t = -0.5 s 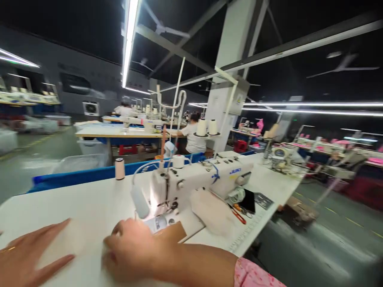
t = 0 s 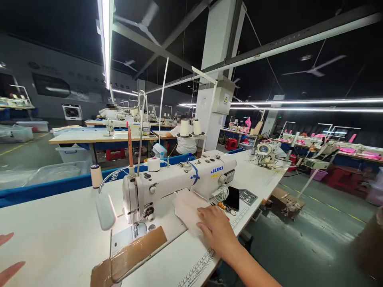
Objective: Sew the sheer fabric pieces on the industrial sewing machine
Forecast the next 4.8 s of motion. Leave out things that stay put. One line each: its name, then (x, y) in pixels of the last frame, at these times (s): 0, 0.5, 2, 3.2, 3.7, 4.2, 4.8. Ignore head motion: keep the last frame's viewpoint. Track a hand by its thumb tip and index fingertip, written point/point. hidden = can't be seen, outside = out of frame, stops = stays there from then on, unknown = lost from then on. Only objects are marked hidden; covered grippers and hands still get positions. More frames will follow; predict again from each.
sheer pale pink fabric piece: (191, 211) (160, 257) outside (134, 278) (134, 281) (135, 281) (136, 286)
right hand: (202, 220)/(197, 215) (174, 256)/(170, 261) outside/(152, 275) (135, 256)/(141, 258) (138, 255)/(143, 260) (139, 255)/(145, 261) (142, 253)/(144, 259)

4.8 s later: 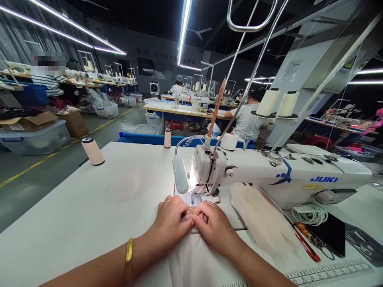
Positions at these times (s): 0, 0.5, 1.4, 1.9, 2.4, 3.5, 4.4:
sheer pale pink fabric piece: (190, 239) (194, 235) (197, 225) (193, 223) (195, 221) (195, 219) (192, 208)
left hand: (193, 219)/(186, 221) (191, 216)/(190, 224) (189, 220)/(193, 215) (189, 246)/(187, 227) (186, 227)/(188, 222) (201, 223)/(193, 235) (191, 205)/(194, 216)
right hand: (197, 215)/(199, 222) (201, 213)/(196, 217) (208, 209)/(195, 208) (201, 221)/(194, 214) unknown

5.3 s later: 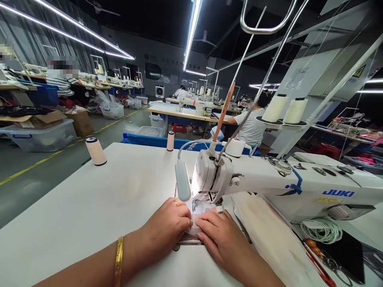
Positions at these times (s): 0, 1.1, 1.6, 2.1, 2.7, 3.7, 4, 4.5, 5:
sheer pale pink fabric piece: (195, 221) (194, 214) (190, 213) (196, 226) (196, 221) (194, 216) (193, 211) (189, 210) (180, 231)
left hand: (186, 225)/(188, 234) (186, 211)/(185, 221) (190, 223)/(183, 219) (187, 226)/(183, 240) (188, 219)/(188, 227) (182, 224)/(187, 231) (186, 211)/(186, 223) (183, 224)/(183, 222) (171, 216)/(171, 217)
right hand: (201, 232)/(195, 232) (204, 218)/(197, 216) (203, 224)/(191, 219) (209, 230)/(201, 238) (215, 226)/(199, 221) (211, 225)/(195, 224) (213, 222)/(195, 213) (209, 225)/(192, 216) (198, 254)/(187, 261)

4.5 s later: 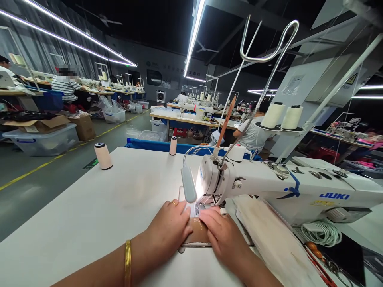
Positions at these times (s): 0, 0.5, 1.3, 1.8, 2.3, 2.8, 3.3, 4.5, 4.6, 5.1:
sheer pale pink fabric piece: (193, 212) (185, 233) (199, 227) (199, 227) (199, 225) (221, 283) (202, 248) (201, 233) (201, 232) (205, 224)
left hand: (188, 226)/(188, 224) (176, 218)/(176, 219) (190, 221)/(203, 216) (191, 219)/(199, 223) (192, 217)/(197, 225) (209, 260)/(210, 267) (189, 224)/(192, 230) (194, 220)/(197, 226) (194, 221)/(197, 228) (190, 227)/(194, 227)
right hand: (213, 227)/(196, 218) (204, 254)/(194, 261) (205, 224)/(205, 234) (204, 223)/(204, 234) (204, 226)/(200, 223) (221, 265)/(224, 273) (202, 222)/(206, 224) (211, 221)/(201, 223) (211, 224)/(203, 229) (212, 222)/(209, 233)

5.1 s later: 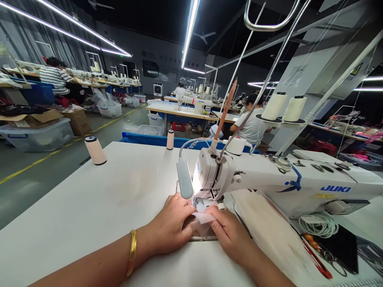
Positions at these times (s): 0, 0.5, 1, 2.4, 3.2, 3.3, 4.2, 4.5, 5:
sheer pale pink fabric piece: (202, 219) (199, 224) (200, 216) (196, 215) (194, 212) (194, 214) (195, 214) (195, 214) (195, 207)
left hand: (187, 222)/(192, 222) (188, 226)/(193, 237) (187, 217)/(191, 227) (187, 205)/(188, 217) (189, 239)/(188, 238) (189, 235)/(188, 236) (188, 227)/(189, 239) (186, 227)/(190, 238) (187, 213)/(188, 223)
right hand: (209, 217)/(206, 227) (205, 234)/(212, 245) (205, 228)/(207, 236) (211, 218)/(199, 222) (206, 227)/(195, 230) (207, 226)/(200, 234) (209, 226)/(199, 231) (210, 225)/(198, 227) (209, 216)/(196, 206)

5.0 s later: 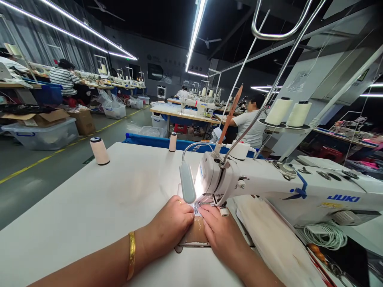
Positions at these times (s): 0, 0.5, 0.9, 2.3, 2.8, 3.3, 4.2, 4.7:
sheer pale pink fabric piece: (196, 211) (191, 211) (176, 233) hidden (172, 257) (171, 260) (190, 259) outside
red thread snips: (323, 273) (323, 273) (323, 273) (330, 264) (234, 260) (215, 251) (250, 274) (250, 274)
left hand: (188, 217)/(190, 228) (182, 222)/(184, 226) (168, 245)/(175, 235) unknown
right hand: (210, 221)/(197, 210) (210, 223)/(196, 219) (198, 235)/(182, 224) (324, 257)/(316, 256) (241, 267)/(236, 258) (217, 253)/(215, 258) (194, 262)/(193, 236) (187, 281)/outside

